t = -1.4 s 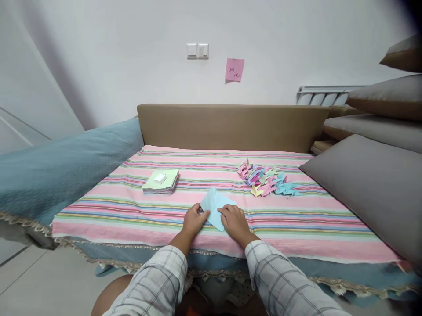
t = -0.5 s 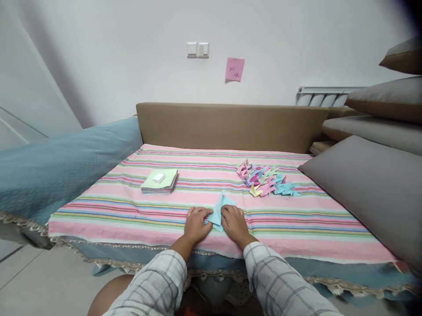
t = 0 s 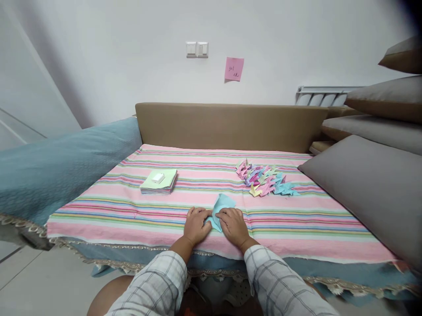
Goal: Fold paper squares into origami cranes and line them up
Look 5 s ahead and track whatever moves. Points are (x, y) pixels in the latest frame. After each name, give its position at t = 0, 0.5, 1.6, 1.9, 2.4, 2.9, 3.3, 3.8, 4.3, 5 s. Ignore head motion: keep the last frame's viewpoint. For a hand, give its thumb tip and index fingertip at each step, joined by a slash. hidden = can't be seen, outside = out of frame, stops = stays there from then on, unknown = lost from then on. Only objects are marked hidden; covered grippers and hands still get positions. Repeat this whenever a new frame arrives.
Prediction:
light blue origami paper: (220, 210) (219, 213) (218, 214) (216, 217) stops
left hand: (208, 222)/(214, 215) (211, 221)/(210, 205) (212, 222)/(210, 207) (212, 222)/(211, 206) (210, 224)/(216, 211) (210, 226)/(217, 214) (213, 220)/(217, 214) (213, 223)/(215, 210) (214, 223)/(215, 210) (210, 213)/(212, 213)
right hand: (221, 219)/(215, 216) (227, 214)/(229, 204) (228, 200)/(218, 208) (224, 208)/(218, 212) (225, 214)/(220, 211) (227, 209)/(223, 212) (222, 214)/(223, 219) (222, 215)/(217, 211) (228, 208)/(225, 213) (236, 213)/(235, 218)

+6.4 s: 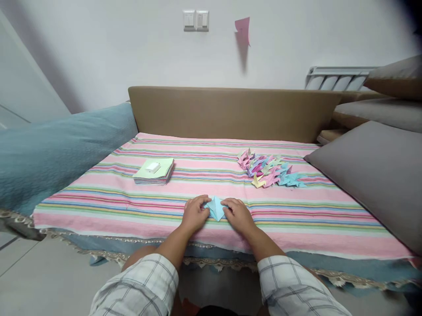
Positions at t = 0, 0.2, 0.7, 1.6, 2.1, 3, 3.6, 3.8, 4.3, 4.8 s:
left hand: (206, 209)/(211, 200) (207, 207)/(210, 200) (211, 210)/(213, 208) (209, 210)/(215, 195) (210, 205)/(213, 190) (215, 209)/(218, 206) (217, 228)/(218, 206) (216, 225)/(217, 208) (217, 222)/(216, 206) (218, 217)/(216, 206)

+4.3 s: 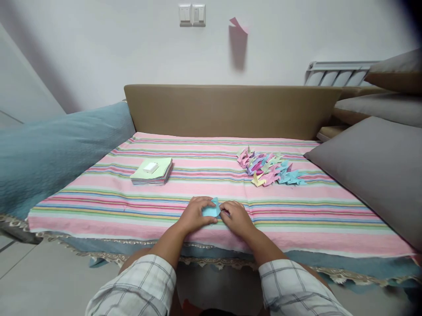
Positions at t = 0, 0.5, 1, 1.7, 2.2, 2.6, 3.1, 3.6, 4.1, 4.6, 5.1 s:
left hand: (216, 222)/(216, 206) (218, 217)/(216, 206) (220, 218)/(219, 209) (207, 205)/(207, 199) (204, 207)/(208, 206) (218, 221)/(215, 213) (212, 217)/(207, 215) (213, 217)/(209, 215) (216, 216)/(215, 212) (214, 216)/(211, 215) (210, 215)/(206, 214)
right hand: (222, 211)/(218, 211) (223, 209)/(221, 198) (221, 204)/(221, 198) (224, 206)/(220, 201) (224, 207)/(220, 201) (224, 206)/(220, 201) (225, 205)/(220, 200) (225, 204)/(220, 201) (225, 204)/(221, 197) (223, 217)/(221, 208) (222, 212)/(224, 216)

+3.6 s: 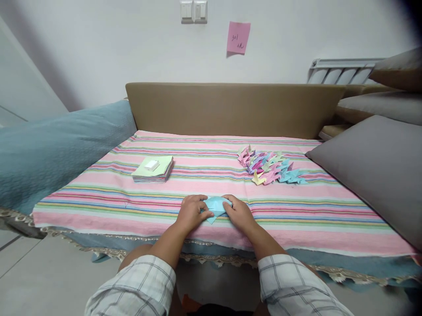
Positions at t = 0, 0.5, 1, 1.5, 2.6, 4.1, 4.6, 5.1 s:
left hand: (213, 215)/(209, 213) (216, 214)/(215, 209) (214, 214)/(211, 212) (211, 213)/(206, 211) (208, 210)/(201, 207) (210, 229)/(221, 218) (216, 224)/(219, 213) (216, 225)/(219, 215)
right hand: (225, 202)/(220, 199) (225, 202)/(221, 196) (223, 214)/(221, 206) (222, 209)/(224, 214) stops

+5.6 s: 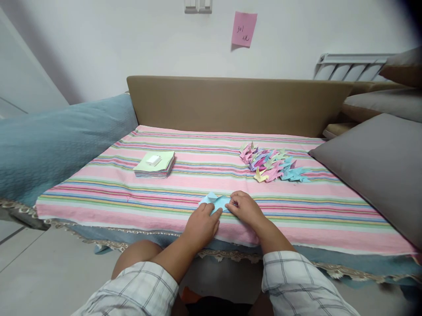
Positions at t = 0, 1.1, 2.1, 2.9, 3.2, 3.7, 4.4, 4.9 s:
left hand: (217, 220)/(223, 209) (216, 220)/(224, 209) (216, 220)/(224, 209) (217, 220)/(224, 209) (218, 219)/(223, 209) (213, 223)/(219, 211) (199, 209)/(196, 207) (219, 217)/(221, 208)
right hand: (227, 205)/(230, 207) (234, 211)/(235, 201) (226, 202)/(234, 208) (228, 207)/(235, 208) (231, 207)/(235, 207) (232, 207)/(235, 207) (233, 206)/(236, 208) (229, 206)/(235, 212)

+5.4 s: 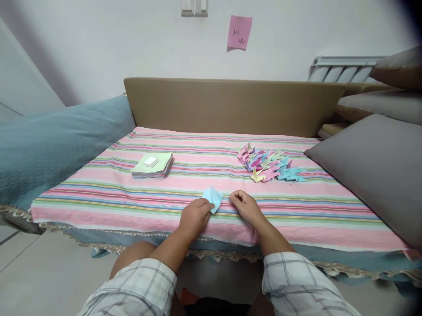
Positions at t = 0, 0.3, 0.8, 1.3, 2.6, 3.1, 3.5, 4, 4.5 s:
left hand: (208, 209)/(215, 206) (204, 208)/(212, 205) (213, 210)/(213, 208) (210, 207)/(207, 208) (206, 209)/(204, 208) (203, 207)/(199, 208) (203, 207)/(198, 208) (196, 207)/(198, 204) (213, 222)/(221, 209)
right hand: (230, 196)/(230, 200) (226, 203)/(223, 197) (225, 207)/(220, 199) (221, 203)/(219, 203) stops

